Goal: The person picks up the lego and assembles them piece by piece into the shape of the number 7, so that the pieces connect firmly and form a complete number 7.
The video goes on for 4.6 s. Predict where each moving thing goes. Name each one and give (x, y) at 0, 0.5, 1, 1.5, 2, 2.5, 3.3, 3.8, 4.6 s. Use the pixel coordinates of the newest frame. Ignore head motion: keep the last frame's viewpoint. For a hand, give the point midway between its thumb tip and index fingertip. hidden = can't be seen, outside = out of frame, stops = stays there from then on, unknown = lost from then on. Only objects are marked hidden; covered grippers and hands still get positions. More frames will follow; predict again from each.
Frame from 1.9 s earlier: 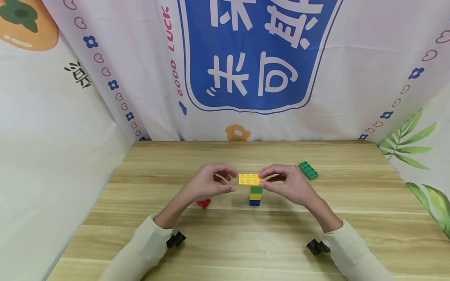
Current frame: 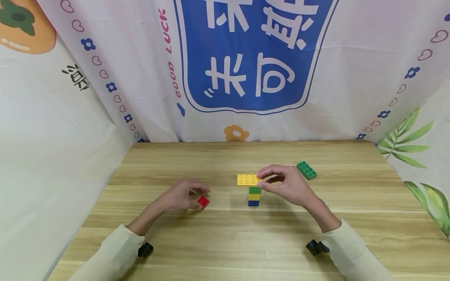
small red brick: (203, 202) (203, 203) (203, 203) (208, 193) (217, 184) (224, 180) (230, 180) stops
left hand: (200, 200) (199, 202) (198, 204) (204, 195) (213, 186) (220, 182) (226, 181) (228, 181) (232, 180)

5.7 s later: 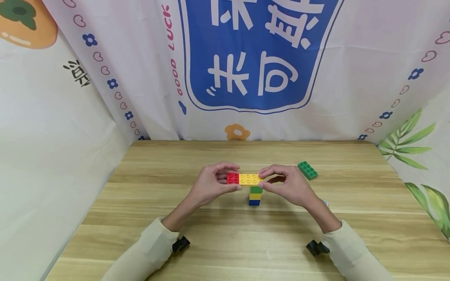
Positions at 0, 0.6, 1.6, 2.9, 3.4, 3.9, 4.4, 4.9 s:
right hand: (253, 182) (253, 182) (253, 182) (253, 182) (253, 181) (271, 171) (289, 167) (297, 168)

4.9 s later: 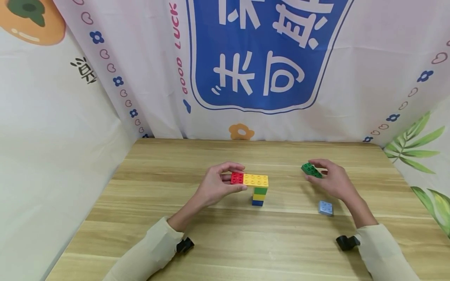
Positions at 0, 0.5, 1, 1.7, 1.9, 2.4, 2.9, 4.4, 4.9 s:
long green brick: (311, 171) (311, 171) (311, 171) (311, 172) (311, 173) (309, 172) (305, 170) (284, 165) (279, 165)
right hand: (301, 169) (304, 169) (304, 171) (305, 173) (306, 173) (304, 172) (300, 171) (282, 166) (276, 166)

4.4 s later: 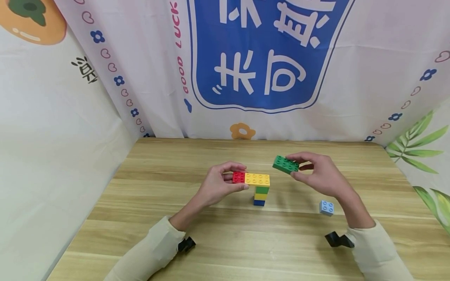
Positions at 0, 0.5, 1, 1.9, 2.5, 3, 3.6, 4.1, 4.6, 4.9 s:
long green brick: (285, 165) (280, 164) (273, 165) (258, 170) (252, 173) (249, 173) stops
right hand: (284, 166) (277, 165) (271, 167) (255, 170) (249, 175) (246, 175) stops

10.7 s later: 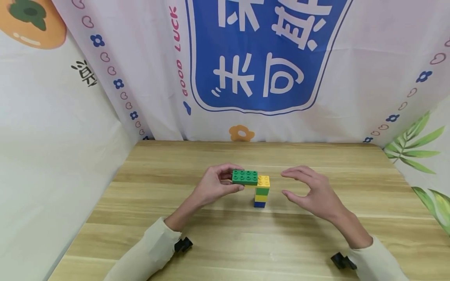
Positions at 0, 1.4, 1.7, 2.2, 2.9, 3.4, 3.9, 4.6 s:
small light blue brick: (325, 209) (325, 209) (325, 209) (325, 209) (325, 209) (324, 209) (317, 206) (301, 192)
right hand: (276, 185) (304, 194) (308, 195) (311, 200) (315, 207) (316, 210) (310, 204) (296, 192)

